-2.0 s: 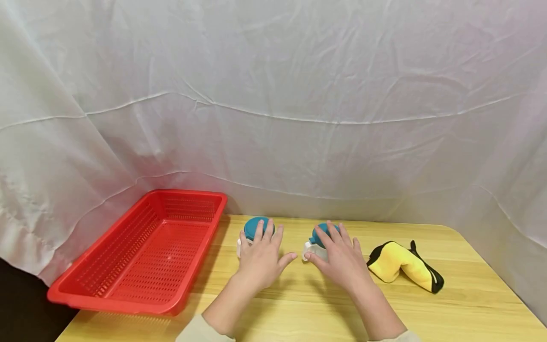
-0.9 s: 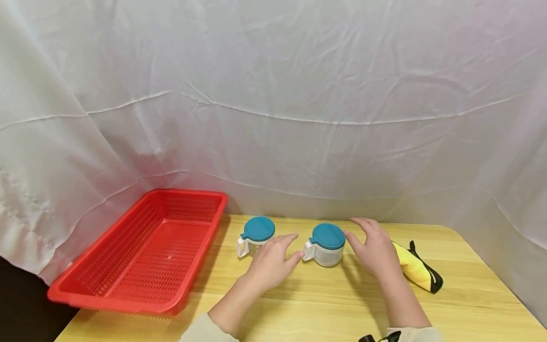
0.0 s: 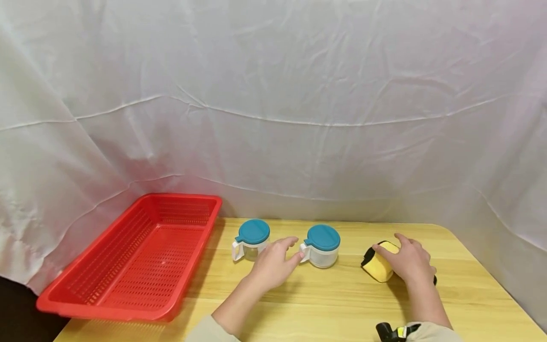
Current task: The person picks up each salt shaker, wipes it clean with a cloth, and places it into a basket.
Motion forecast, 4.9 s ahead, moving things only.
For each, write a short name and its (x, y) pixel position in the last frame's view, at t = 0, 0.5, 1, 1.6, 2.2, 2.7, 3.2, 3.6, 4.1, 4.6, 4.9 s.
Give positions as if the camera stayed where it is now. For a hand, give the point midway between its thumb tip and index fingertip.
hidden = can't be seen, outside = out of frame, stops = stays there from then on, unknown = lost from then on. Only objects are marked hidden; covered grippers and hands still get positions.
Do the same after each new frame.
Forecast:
clear salt jar with teal lid: (322, 246) (322, 246) (323, 246) (313, 250) (312, 250) (312, 250) (304, 247) (300, 243) (297, 231) (297, 228) (300, 228)
yellow cloth with black trim: (383, 262) (380, 262) (379, 261) (375, 259) (359, 261) (349, 257) (343, 251) (324, 252) (308, 254) (299, 268) (304, 264)
left hand: (303, 245) (307, 245) (309, 247) (300, 250) (298, 247) (300, 246) (292, 242) (289, 238) (287, 228) stops
right hand: (386, 238) (378, 247) (375, 247) (374, 248) (355, 255) (348, 251) (347, 245) (325, 248) (308, 255) (297, 263) (300, 259)

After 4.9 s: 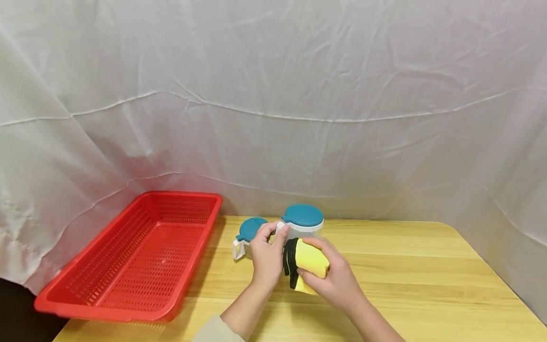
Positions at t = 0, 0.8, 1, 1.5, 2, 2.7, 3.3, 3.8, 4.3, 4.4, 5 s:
yellow cloth with black trim: (307, 263) (308, 258) (306, 259) (305, 260) (311, 255) (307, 259) (326, 245) (313, 255) (315, 254) (319, 252) (324, 248)
right hand: (302, 258) (305, 250) (305, 251) (305, 252) (308, 247) (303, 250) (323, 236) (309, 243) (312, 242) (316, 240) (323, 238)

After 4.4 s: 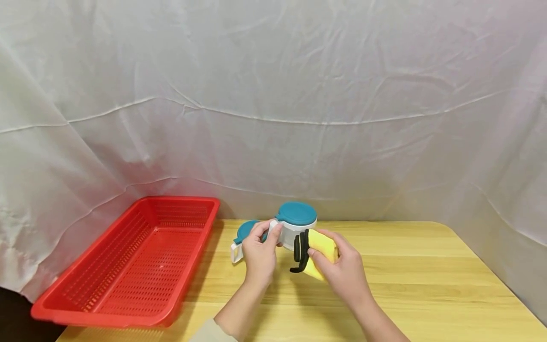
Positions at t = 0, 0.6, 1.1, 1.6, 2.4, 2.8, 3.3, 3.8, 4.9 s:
yellow cloth with black trim: (316, 253) (321, 249) (305, 262) (304, 263) (325, 249) (325, 248) (314, 254) (320, 251) (324, 251)
right hand: (313, 241) (320, 239) (300, 253) (299, 253) (321, 237) (321, 237) (312, 243) (316, 240) (319, 241)

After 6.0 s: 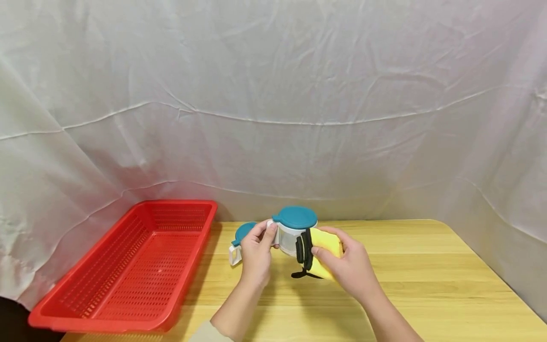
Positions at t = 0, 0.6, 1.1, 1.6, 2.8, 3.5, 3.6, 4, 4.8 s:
yellow cloth with black trim: (320, 252) (338, 246) (321, 250) (312, 258) (337, 245) (337, 245) (335, 244) (320, 251) (336, 242)
right hand: (315, 241) (331, 231) (318, 241) (307, 249) (332, 230) (333, 230) (331, 230) (317, 241) (332, 230)

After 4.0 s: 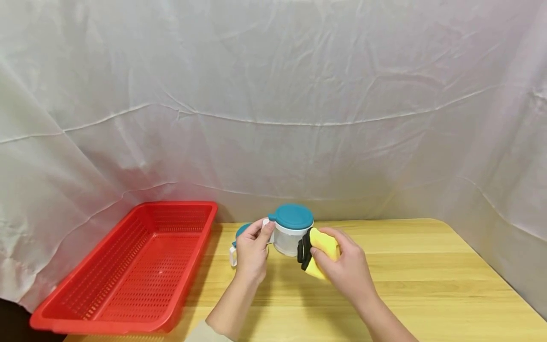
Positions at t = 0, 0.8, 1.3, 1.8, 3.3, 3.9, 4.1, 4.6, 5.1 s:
clear salt jar with teal lid: (292, 230) (297, 233) (299, 236) (302, 240) (288, 251) (284, 258) (282, 259) (276, 256) (276, 257)
yellow cloth with black trim: (320, 251) (336, 242) (337, 240) (336, 240) (318, 251) (316, 250) (315, 251) (309, 259) (308, 262)
left hand: (275, 220) (277, 222) (277, 222) (282, 225) (268, 225) (266, 225) (266, 226) (262, 226) (261, 225)
right hand: (317, 241) (332, 230) (334, 231) (333, 233) (314, 245) (312, 244) (311, 247) (305, 252) (304, 256)

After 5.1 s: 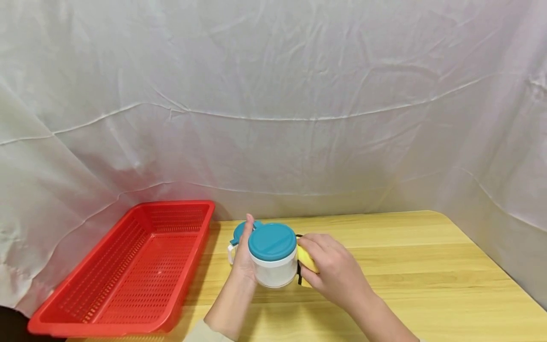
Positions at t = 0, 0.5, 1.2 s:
clear salt jar with teal lid: (273, 255) (277, 253) (270, 241)
left hand: (258, 223) (259, 223) (248, 215)

